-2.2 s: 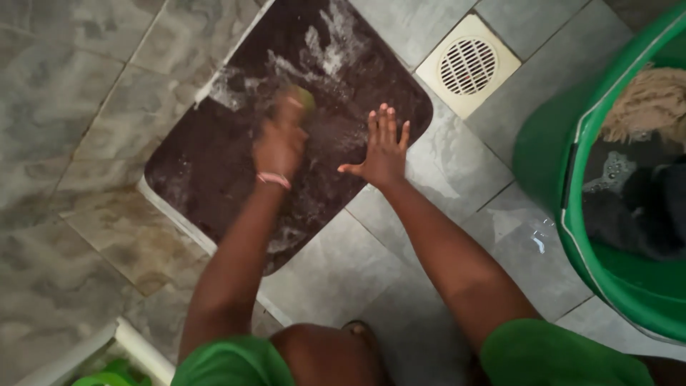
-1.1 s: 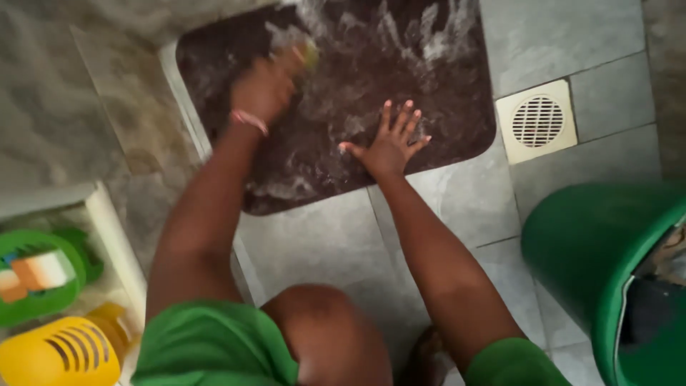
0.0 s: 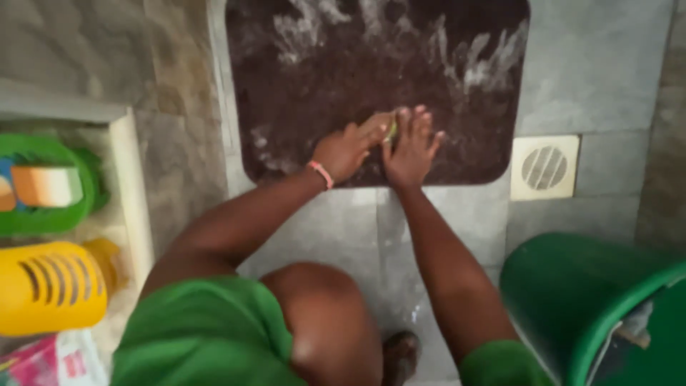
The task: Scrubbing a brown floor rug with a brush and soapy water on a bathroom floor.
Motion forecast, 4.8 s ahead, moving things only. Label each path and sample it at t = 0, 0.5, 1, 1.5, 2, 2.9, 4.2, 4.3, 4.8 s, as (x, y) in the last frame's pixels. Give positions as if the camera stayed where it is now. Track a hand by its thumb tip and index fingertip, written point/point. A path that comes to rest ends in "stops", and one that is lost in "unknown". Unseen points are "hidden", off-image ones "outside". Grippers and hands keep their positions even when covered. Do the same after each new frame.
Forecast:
wooden scrub brush with green bristles: (372, 132) (347, 105) (401, 47) (421, 49) (444, 62) (484, 16) (512, 59) (502, 18) (465, 76)
left hand: (356, 136)/(362, 120) (340, 132)/(360, 99) (397, 78)/(406, 43) (406, 75)/(426, 49) (428, 75)/(446, 59) (468, 52)/(492, 24) (493, 61)/(515, 48) (480, 47)/(509, 26) (445, 93)/(474, 76)
right hand: (385, 136)/(406, 109) (388, 138)/(420, 115) (432, 115)/(475, 109) (437, 125)/(474, 99) (457, 123)/(505, 112) (459, 121)/(509, 109) (454, 128)/(507, 115) (456, 128)/(508, 116) (450, 124)/(501, 109)

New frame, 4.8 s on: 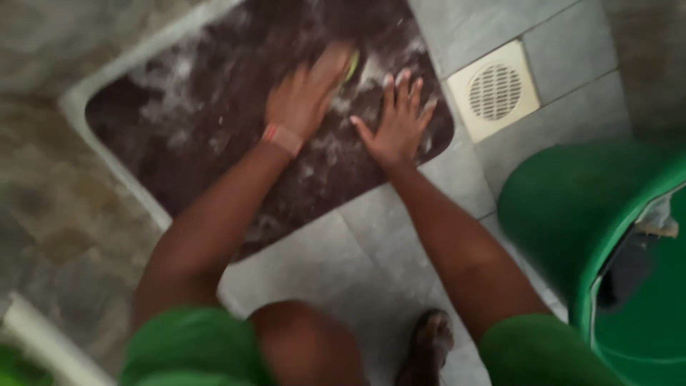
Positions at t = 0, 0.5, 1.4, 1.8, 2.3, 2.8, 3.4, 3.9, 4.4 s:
wooden scrub brush with green bristles: (334, 71) (308, 182) (234, 178) (216, 183) (216, 182) (204, 180) (206, 180) stops
left hand: (328, 94)/(341, 66) (310, 203)/(322, 174) (239, 185)/(219, 157) (209, 183)/(205, 167) (202, 184)/(205, 168) (193, 181)/(205, 172) (193, 182)/(206, 174) (190, 180)/(202, 169) (196, 178)/(206, 168)
right hand: (354, 117)/(392, 78) (373, 103)/(400, 72) (299, 166)/(311, 129) (323, 103)/(343, 62) (338, 129)/(357, 89) (303, 172)/(305, 135) (276, 124)/(280, 93) (255, 126)/(243, 82) (275, 61)/(307, 17)

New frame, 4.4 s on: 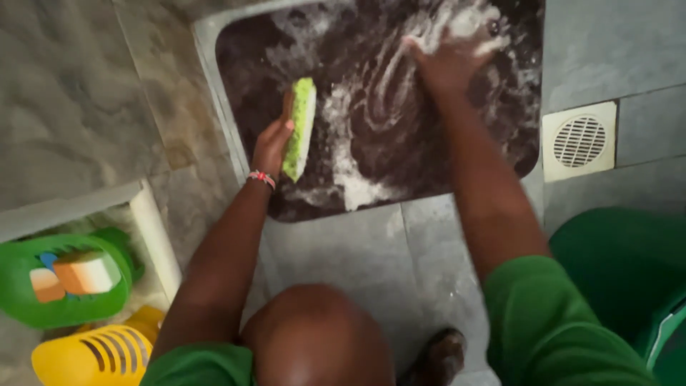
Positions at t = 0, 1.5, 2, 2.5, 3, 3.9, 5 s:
wooden scrub brush with green bristles: (298, 128) (313, 86) (328, 73) (379, 93) (385, 100) (282, 113) (378, 199)
left hand: (289, 126)/(296, 121) (318, 113)/(313, 109) (334, 102)/(334, 61) (373, 113)/(382, 78) (375, 125)/(390, 91) (289, 139)/(287, 117) (364, 213)/(389, 191)
right hand: (406, 47)/(448, 19) (376, 179)/(409, 118) (376, 177)/(413, 117) (375, 176)/(419, 116) (374, 173)/(425, 115) (359, 193)/(375, 139) (495, 158)/(515, 133)

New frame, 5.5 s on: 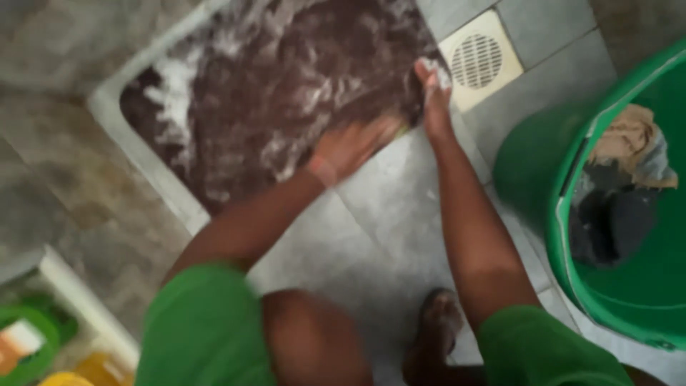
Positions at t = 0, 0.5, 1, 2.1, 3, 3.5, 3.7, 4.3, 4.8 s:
wooden scrub brush with green bristles: (381, 133) (413, 108) (229, 236) (301, 177) (305, 197) (284, 164) (252, 166) (276, 138) (281, 125)
brown floor rug: (287, 86) (287, 86) (264, 93) (305, 93) (310, 79) (326, 78) (329, 75) (332, 63) (330, 61)
left hand: (374, 148)/(387, 121) (405, 127)/(424, 94) (229, 232)/(262, 235) (300, 178)/(304, 150) (299, 216)/(313, 189) (287, 182)/(274, 156) (267, 182)/(253, 156) (273, 150)/(256, 122) (279, 144)/(280, 112)
right hand: (431, 77)/(418, 61) (456, 59)/(426, 48) (433, 64)/(414, 55) (341, 102)/(352, 68) (312, 144)/(325, 105) (290, 197)/(290, 152) (292, 210)/(296, 151) (296, 212)/(301, 150) (297, 206)/(301, 145)

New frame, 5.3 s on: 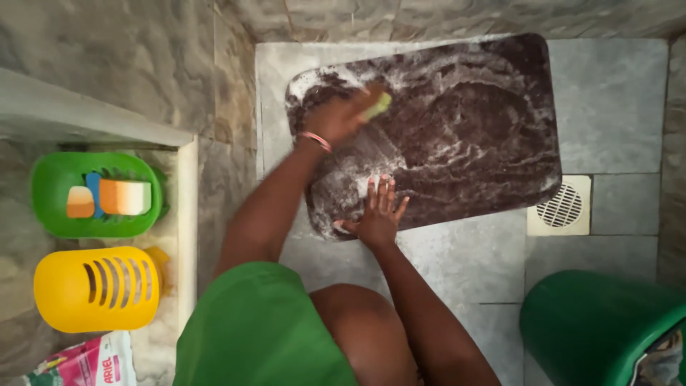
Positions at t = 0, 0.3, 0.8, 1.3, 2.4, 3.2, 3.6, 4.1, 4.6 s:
wooden scrub brush with green bristles: (363, 106) (356, 83) (331, 61) (373, 51) (412, 106) (392, 126) (444, 91) (484, 73) (479, 100)
brown floor rug: (429, 137) (426, 135) (442, 134) (429, 132) (418, 147) (422, 154) stops
left hand: (365, 118)/(373, 84) (361, 97)/(360, 70) (336, 83)/(332, 48) (379, 78)/(390, 50) (400, 133)/(406, 88) (341, 143)/(336, 115) (339, 143)/(336, 112) stops
right hand: (336, 226)/(375, 181) (336, 224)/(375, 178) (341, 225)/(369, 176) (425, 153)/(468, 126) (409, 173)/(448, 140) (385, 153)/(419, 123) (421, 105)/(431, 88) (459, 93)/(461, 66) (473, 117)/(476, 93)

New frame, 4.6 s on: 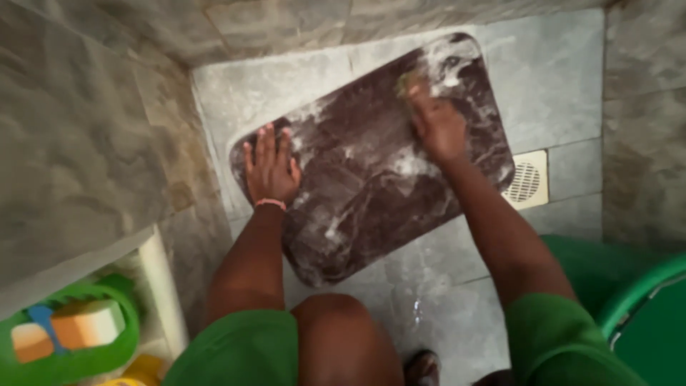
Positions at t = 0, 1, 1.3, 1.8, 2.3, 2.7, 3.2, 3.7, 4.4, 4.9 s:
wooden scrub brush with green bristles: (417, 100) (379, 159) (425, 131) (411, 138) (368, 164) (380, 174) (443, 153) (387, 192) (416, 195) (378, 207)
right hand: (414, 117)/(413, 93) (383, 175)/(381, 165) (430, 141)/(426, 149) (415, 155)/(410, 133) (382, 185)/(383, 182) (383, 194)/(392, 201) (435, 167)/(443, 150) (398, 207)/(406, 213) (412, 213)/(408, 191) (394, 216)/(396, 195)

